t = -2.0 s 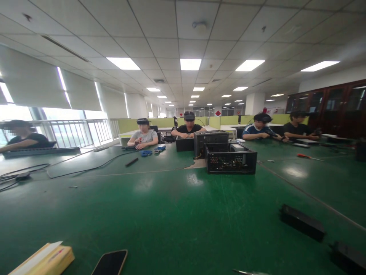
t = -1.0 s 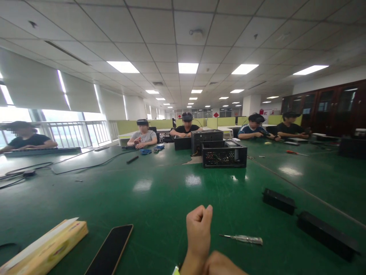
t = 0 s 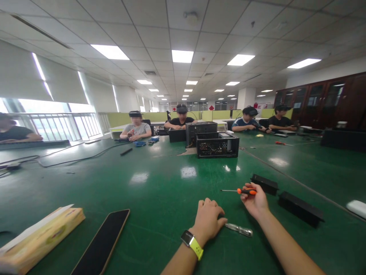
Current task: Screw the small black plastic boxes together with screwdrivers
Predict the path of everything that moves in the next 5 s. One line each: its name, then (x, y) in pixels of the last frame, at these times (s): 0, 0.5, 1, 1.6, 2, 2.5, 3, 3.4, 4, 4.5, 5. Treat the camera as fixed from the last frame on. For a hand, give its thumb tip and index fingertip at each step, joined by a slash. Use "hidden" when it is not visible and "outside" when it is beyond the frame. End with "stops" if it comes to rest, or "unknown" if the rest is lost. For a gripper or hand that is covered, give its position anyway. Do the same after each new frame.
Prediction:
orange and black screwdriver: (241, 191) (233, 198) (231, 209) (242, 213) (265, 212) (301, 211) (344, 210) (337, 221) (261, 218) (264, 228) (273, 233)
clear-handled tester screwdriver: (234, 228) (224, 231) (187, 222) (192, 224) (192, 226) (187, 230) (188, 224) (187, 228) stops
small black plastic box: (300, 209) (300, 209) (300, 209) (300, 209) (300, 209) (288, 206) (275, 204) (259, 215) (222, 239) stops
left hand: (228, 220)/(226, 217) (218, 230)/(216, 230) (183, 221)/(181, 224) (186, 228)/(190, 223) (185, 229)/(189, 223) (185, 235)/(186, 225) (186, 230)/(188, 227) (188, 229)/(189, 225) (218, 274)/(210, 245) (213, 264)/(211, 234) (213, 260)/(212, 234)
right hand: (250, 185)/(248, 186) (241, 193)/(241, 192) (236, 201)/(238, 198) (243, 193)/(243, 196) (250, 170)/(256, 171) (287, 209)/(287, 206) (272, 202)/(279, 200) (265, 226)/(271, 223) (217, 266)/(224, 237) outside/(224, 241) (230, 272)/(229, 241)

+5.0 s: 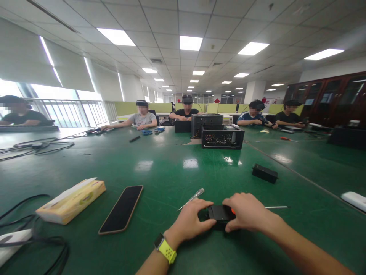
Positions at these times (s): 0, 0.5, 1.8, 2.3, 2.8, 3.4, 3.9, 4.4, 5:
orange and black screwdriver: (267, 207) (233, 208) (222, 181) stops
small black plastic box: (220, 215) (217, 215) (211, 214) stops
left hand: (214, 223)/(214, 206) (210, 224)/(211, 208) (206, 218)/(204, 205) stops
right hand: (228, 233)/(228, 213) (223, 231)/(223, 210) (219, 162)/(216, 162) (216, 164)/(214, 164) (215, 165)/(211, 166) (211, 174)/(208, 165) (222, 170)/(215, 165) (221, 168)/(216, 167) (222, 168)/(215, 163)

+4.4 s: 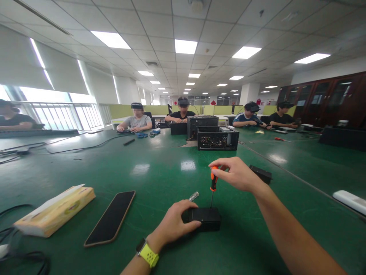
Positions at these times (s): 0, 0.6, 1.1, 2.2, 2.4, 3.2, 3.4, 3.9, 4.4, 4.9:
left hand: (199, 225)/(198, 210) (200, 224)/(199, 209) (199, 220)/(198, 209) (200, 220)/(199, 209) (199, 217)/(198, 209) (198, 222)/(197, 210) (199, 220)/(198, 210) (198, 213)/(198, 212) (200, 224)/(198, 211) (200, 222)/(198, 210)

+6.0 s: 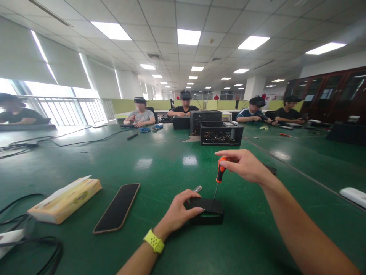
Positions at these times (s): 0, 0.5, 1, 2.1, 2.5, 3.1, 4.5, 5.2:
orange and black screwdriver: (219, 179) (220, 180) (216, 180) (218, 181) (217, 181) (215, 179) (211, 187) (212, 187)
left hand: (204, 209)/(202, 200) (206, 211)/(203, 201) (206, 216)/(202, 202) (208, 217)/(208, 205) (208, 217)/(208, 204) (206, 220)/(208, 205) (208, 218)/(208, 205) (209, 219)/(208, 205)
right hand: (221, 163)/(215, 157) (216, 167)/(216, 159) (214, 166)/(211, 160) (216, 164)/(214, 164) (217, 165)/(213, 163) (217, 165)/(214, 162) (211, 173)/(210, 171) (215, 171)/(208, 162)

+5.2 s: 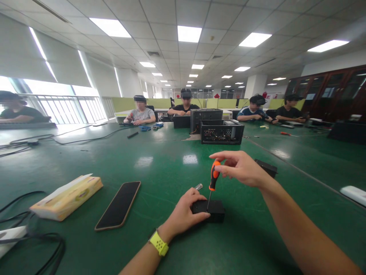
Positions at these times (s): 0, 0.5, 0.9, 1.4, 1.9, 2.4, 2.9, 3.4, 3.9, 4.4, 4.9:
right hand: (216, 169)/(209, 160) (216, 171)/(209, 164) (215, 176)/(207, 169) (219, 176)/(212, 170) (212, 169)/(217, 171) (218, 173)/(214, 173) (216, 172)/(217, 177) (217, 174)/(216, 177) (219, 175)/(215, 175) (215, 177)/(213, 173) (213, 178)/(212, 176)

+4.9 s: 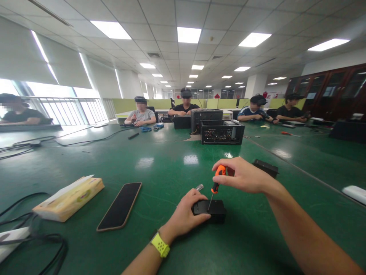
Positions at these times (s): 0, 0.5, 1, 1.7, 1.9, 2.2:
orange and black screwdriver: (215, 188) (214, 189) (214, 189) (224, 195) (223, 201) (222, 203)
right hand: (214, 178)/(213, 176) (214, 183)/(207, 173) (214, 183)/(207, 177) (211, 214)/(208, 195) (211, 223)/(208, 200) (213, 224)/(210, 205)

